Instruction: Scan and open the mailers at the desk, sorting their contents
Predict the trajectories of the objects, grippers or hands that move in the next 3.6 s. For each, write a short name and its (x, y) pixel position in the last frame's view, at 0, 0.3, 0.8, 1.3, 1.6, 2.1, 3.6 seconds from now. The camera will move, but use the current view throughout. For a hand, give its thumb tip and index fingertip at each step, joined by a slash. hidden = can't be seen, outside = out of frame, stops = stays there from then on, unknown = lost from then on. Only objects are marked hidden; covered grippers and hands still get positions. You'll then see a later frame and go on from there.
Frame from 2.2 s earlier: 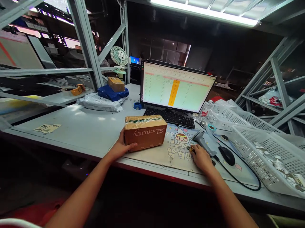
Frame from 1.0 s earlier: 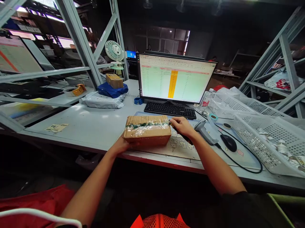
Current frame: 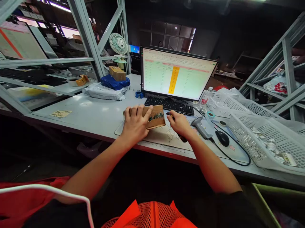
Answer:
brown taped cardboard box: (149, 118) (148, 120) (144, 120) (132, 116) (122, 112) (116, 111) (149, 122)
black and yellow utility knife: (181, 135) (178, 136) (165, 124) (152, 113) (139, 107) (142, 109) hidden
left hand: (147, 126)/(152, 107) (147, 128)/(154, 110) (143, 127)/(145, 109) (131, 127)/(129, 104) (123, 125)/(117, 101) (109, 123)/(99, 101) (157, 123)/(153, 118)
right hand: (168, 116)/(169, 118) (165, 114)/(166, 116) (164, 124)/(165, 126) (149, 113)/(148, 114) (137, 108)/(137, 110) (141, 110)/(142, 111) (157, 114)/(152, 112)

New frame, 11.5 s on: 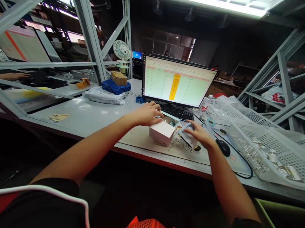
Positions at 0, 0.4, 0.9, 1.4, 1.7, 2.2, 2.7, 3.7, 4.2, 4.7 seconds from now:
white product box: (163, 130) (162, 131) (162, 131) (162, 131) (162, 129) (162, 130) (162, 129) (158, 115) (160, 115) hidden
flat printed packet: (188, 135) (178, 106) (173, 109) (169, 113) (171, 109) hidden hidden hidden hidden hidden
gray barcode scanner: (204, 137) (204, 137) (204, 137) (204, 137) hidden hidden hidden (200, 132) (197, 135) (200, 131)
left hand: (163, 120)/(163, 118) (161, 125)/(167, 109) (160, 125)/(165, 108) (160, 123)/(164, 107) (167, 112)/(164, 107) (164, 113)/(164, 113) (165, 115)/(163, 112) (153, 108)/(148, 108) (156, 108)/(151, 107) unknown
right hand: (183, 128)/(185, 121) (183, 103)/(188, 103) (179, 107)/(180, 107) (173, 113)/(174, 113) (173, 114)/(172, 110) (169, 114)/(170, 113) (173, 117)/(168, 116) (197, 137)/(200, 135) (196, 141)/(195, 138) (197, 132)/(201, 131)

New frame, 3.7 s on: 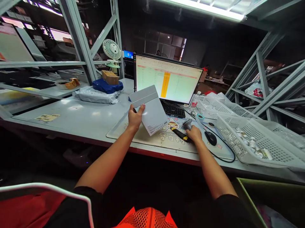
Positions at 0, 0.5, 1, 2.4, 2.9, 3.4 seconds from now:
white product box: (150, 111) (152, 111) hidden (147, 125) hidden hidden
right hand: (187, 131)/(190, 130) (185, 133)/(184, 131) (188, 127)/(191, 126) (151, 126)/(152, 117) unknown

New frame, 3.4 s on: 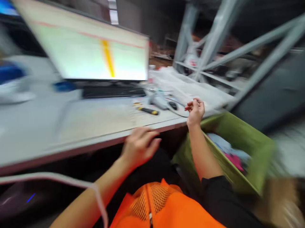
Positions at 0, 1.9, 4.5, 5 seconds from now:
right hand: (197, 100)/(196, 101) (14, 143)/(17, 141) unknown

